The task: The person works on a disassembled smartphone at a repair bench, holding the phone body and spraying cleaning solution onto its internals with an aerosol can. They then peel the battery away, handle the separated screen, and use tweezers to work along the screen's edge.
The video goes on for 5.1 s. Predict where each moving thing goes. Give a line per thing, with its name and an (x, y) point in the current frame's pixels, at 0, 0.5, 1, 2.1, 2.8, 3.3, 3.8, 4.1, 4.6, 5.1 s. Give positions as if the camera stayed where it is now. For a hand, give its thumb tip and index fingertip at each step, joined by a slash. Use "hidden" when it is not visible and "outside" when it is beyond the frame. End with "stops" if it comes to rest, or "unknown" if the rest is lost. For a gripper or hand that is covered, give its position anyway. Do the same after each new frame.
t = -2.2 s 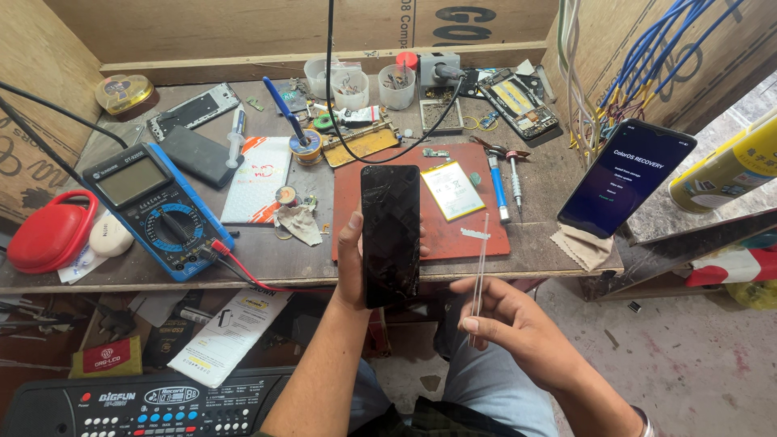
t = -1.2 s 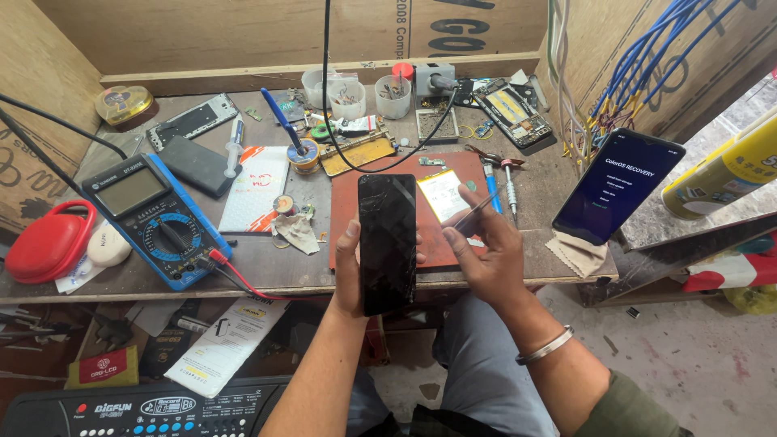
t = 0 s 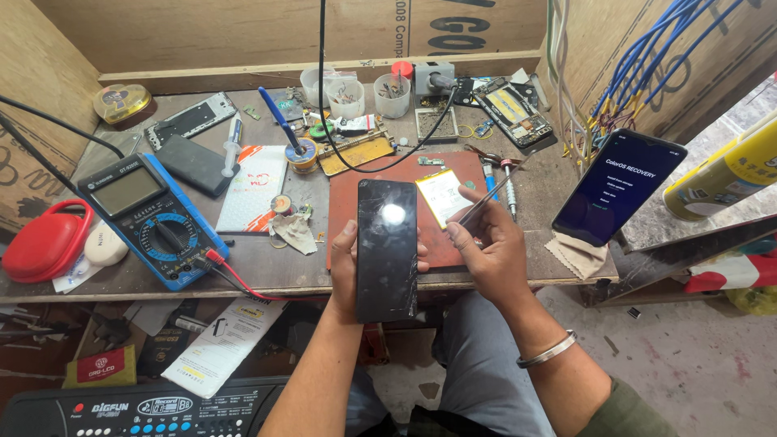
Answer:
cracked black phone screen: (387, 250) (387, 256) (402, 265) (397, 268) stops
metal tweezers: (488, 197) (505, 199) (530, 242) (476, 199) (478, 201) (500, 194) (489, 189) (489, 191) (478, 180) (474, 183)
left hand: (349, 222)/(405, 220) (350, 227)/(392, 198) (371, 232)/(411, 197) (374, 232)/(415, 202) (372, 231)/(414, 201) (371, 234)/(413, 202) (373, 236)/(419, 205) (371, 235)/(416, 208) (373, 233)/(418, 203) (373, 230)/(420, 199)
right hand: (451, 229)/(461, 193) (458, 227)/(467, 201) (488, 225)/(480, 215) (453, 210)/(452, 194) (471, 218)/(464, 197) (466, 214)/(457, 197) (449, 208)/(443, 190) (443, 209)/(454, 189) (441, 200)/(442, 186) (437, 198)/(437, 185)

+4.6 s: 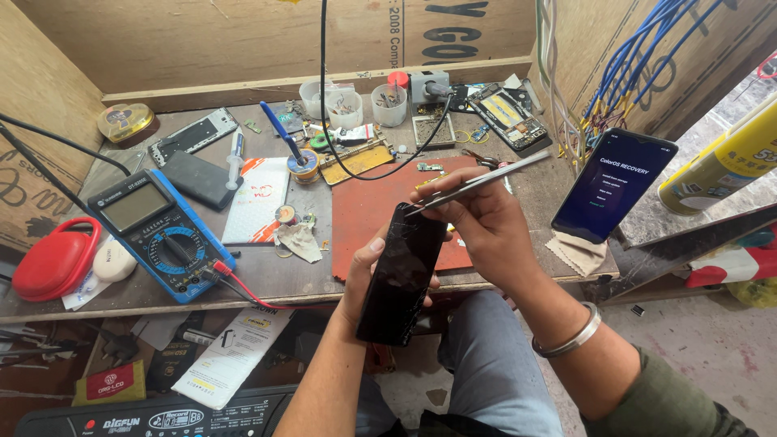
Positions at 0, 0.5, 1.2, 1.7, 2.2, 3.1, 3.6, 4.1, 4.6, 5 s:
cracked black phone screen: (401, 276) (400, 275) (398, 276) (397, 275) (393, 277) (395, 279) (397, 282) (399, 287) (404, 277) (383, 220)
metal tweezers: (478, 182) (475, 185) (445, 177) (433, 171) (427, 185) (416, 148) (410, 150) (414, 160) (413, 149) (407, 115)
left hand: (377, 238)/(420, 207) (378, 235)/(422, 204) (385, 234)/(426, 206) (386, 232)/(426, 208) (382, 233)/(421, 206) (385, 234)/(425, 209) (389, 241)/(433, 213) (393, 247)/(437, 231) (391, 246)/(422, 210) (385, 219)/(390, 162)
right hand: (443, 204)/(443, 189) (439, 202)/(438, 189) (435, 194)/(424, 182) (430, 191)/(421, 178) (421, 198)/(412, 191) (414, 188)/(402, 174) (422, 197)/(400, 183) (415, 206)/(408, 192) (416, 194)/(399, 177) (408, 166)/(390, 149)

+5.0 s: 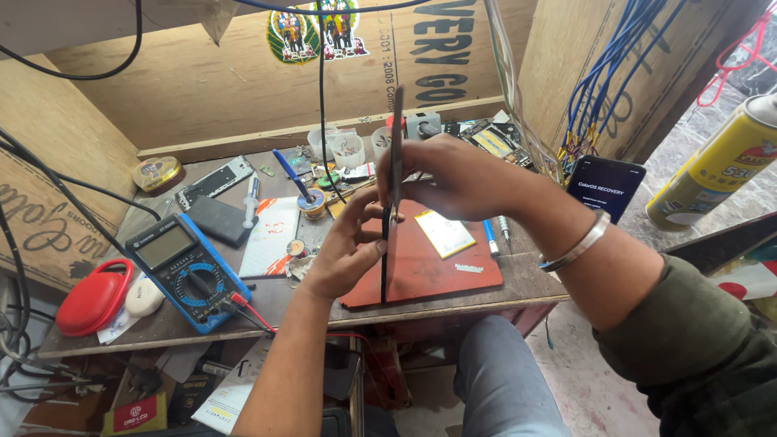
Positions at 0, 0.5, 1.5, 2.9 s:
cracked black phone screen: (385, 246) (381, 254) (379, 258) (362, 246)
metal tweezers: (397, 152) (372, 173) (392, 198) (443, 296)
left hand: (386, 245)/(388, 194) (376, 238)/(376, 209) (379, 251)/(373, 222) (385, 263)/(357, 231)
right hand: (401, 195)/(384, 182) (381, 215)/(371, 207) (391, 228)/(380, 211) (398, 290)/(391, 272)

